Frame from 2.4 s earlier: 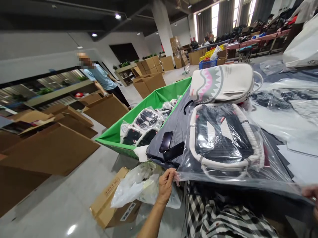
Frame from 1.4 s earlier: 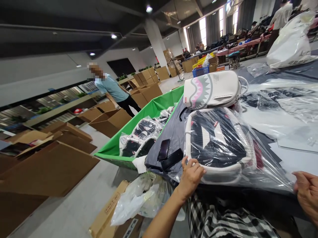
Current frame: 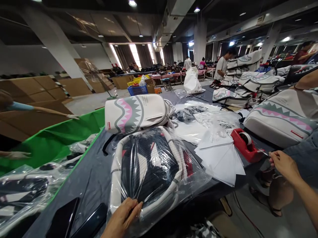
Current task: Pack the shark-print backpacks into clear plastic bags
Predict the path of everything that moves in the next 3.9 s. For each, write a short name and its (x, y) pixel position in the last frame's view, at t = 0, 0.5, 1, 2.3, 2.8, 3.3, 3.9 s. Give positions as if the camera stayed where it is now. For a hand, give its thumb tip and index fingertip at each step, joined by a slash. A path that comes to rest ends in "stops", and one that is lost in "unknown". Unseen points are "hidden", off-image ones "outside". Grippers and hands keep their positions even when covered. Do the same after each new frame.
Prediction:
white shark-print backpack with black back: (148, 169) (150, 169) (145, 171) (146, 173) (148, 173) (150, 167) (145, 163)
clear plastic bag: (153, 173) (157, 172) (148, 176) (151, 180) (152, 178) (155, 172) (148, 171)
strip of clear tape: (266, 154) (194, 168) (167, 167) hidden hidden hidden hidden
strip of clear tape: hidden hidden hidden hidden (268, 157) (183, 174) (131, 204)
left hand: (142, 205)/(134, 218) (141, 201)/(134, 218) (142, 201)/(137, 218) (126, 216)/(121, 221) (126, 217)/(121, 222) stops
right hand: (266, 149)/(267, 155) (185, 181)/(193, 180) (165, 175)/(172, 167) unknown

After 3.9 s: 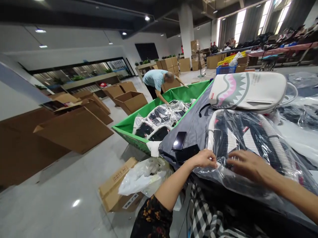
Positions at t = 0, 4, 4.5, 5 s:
white shark-print backpack with black back: (246, 142) (157, 113) stops
clear plastic bag: (248, 151) (159, 115) stops
white shark-print backpack with black back: (248, 91) (249, 154) (240, 145) (237, 142)
left hand: (217, 167)/(214, 167) (205, 113)/(204, 115) (200, 116)/(199, 120) (198, 116)/(199, 123)
right hand: (232, 166)/(227, 163) (262, 154)/(262, 158) (204, 125)/(205, 128) (208, 126)/(206, 130)

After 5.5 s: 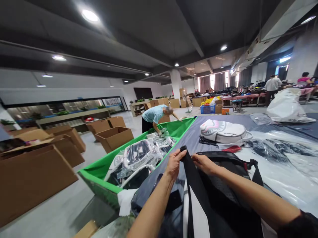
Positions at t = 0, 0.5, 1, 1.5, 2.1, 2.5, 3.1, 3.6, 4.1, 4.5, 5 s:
white shark-print backpack with black back: (221, 197) (229, 203) (230, 204) (222, 184) (228, 177) (232, 187) (223, 196) (225, 199) (233, 231) (225, 195) (229, 194)
left hand: (187, 150)/(186, 154) (195, 150)/(195, 154) (219, 159)/(214, 160) (249, 167)/(257, 168) (243, 163)/(246, 166) (239, 165)/(240, 155) (229, 218)/(225, 223) (210, 166)/(208, 158) (214, 174)/(211, 173) (229, 176)/(217, 164) (224, 179)/(219, 169)
right hand: (191, 163)/(190, 163) (203, 169)/(200, 167) (256, 222)/(251, 218) (247, 153)/(252, 158) (252, 165)/(252, 162) (244, 147)/(250, 147) (218, 158)/(222, 154) (226, 168)/(226, 158) (226, 176)/(228, 172) (223, 167)/(224, 165) (235, 163)/(229, 158)

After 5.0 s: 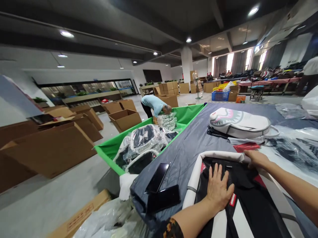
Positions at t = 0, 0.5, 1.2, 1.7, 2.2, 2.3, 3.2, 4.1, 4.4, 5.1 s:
white shark-print backpack with black back: (238, 202) (227, 188) (226, 198) (231, 203) (231, 222) (232, 225) outside outside outside outside
left hand: (237, 186)/(231, 171) (240, 188)/(236, 171) (222, 168)/(224, 160) unknown
right hand: (251, 165)/(243, 158) (215, 154)/(212, 150) (228, 209)/(222, 187) (233, 199)/(224, 183) outside outside (249, 230)/(250, 231) (230, 186)/(230, 184) (287, 204)/(283, 207) outside

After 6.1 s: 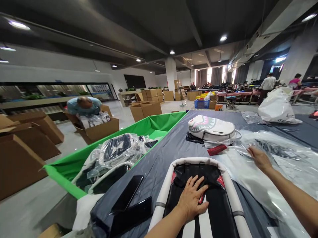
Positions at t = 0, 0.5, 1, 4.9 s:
white shark-print backpack with black back: (199, 205) outside outside (204, 205)
clear plastic bag: (273, 169) (260, 201) (252, 234) (207, 229)
left hand: (209, 205)/(209, 186) (228, 188)/(236, 204) outside outside
right hand: (246, 148)/(249, 154) outside outside outside

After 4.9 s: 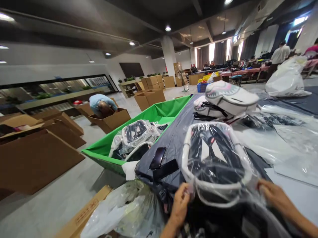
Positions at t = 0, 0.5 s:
white shark-print backpack with black back: (216, 157) (212, 147)
clear plastic bag: (220, 169) (215, 164)
left hand: (174, 182)/(172, 181) (244, 211)/(236, 192)
right hand: (260, 184)/(259, 193) (264, 205)/(265, 199)

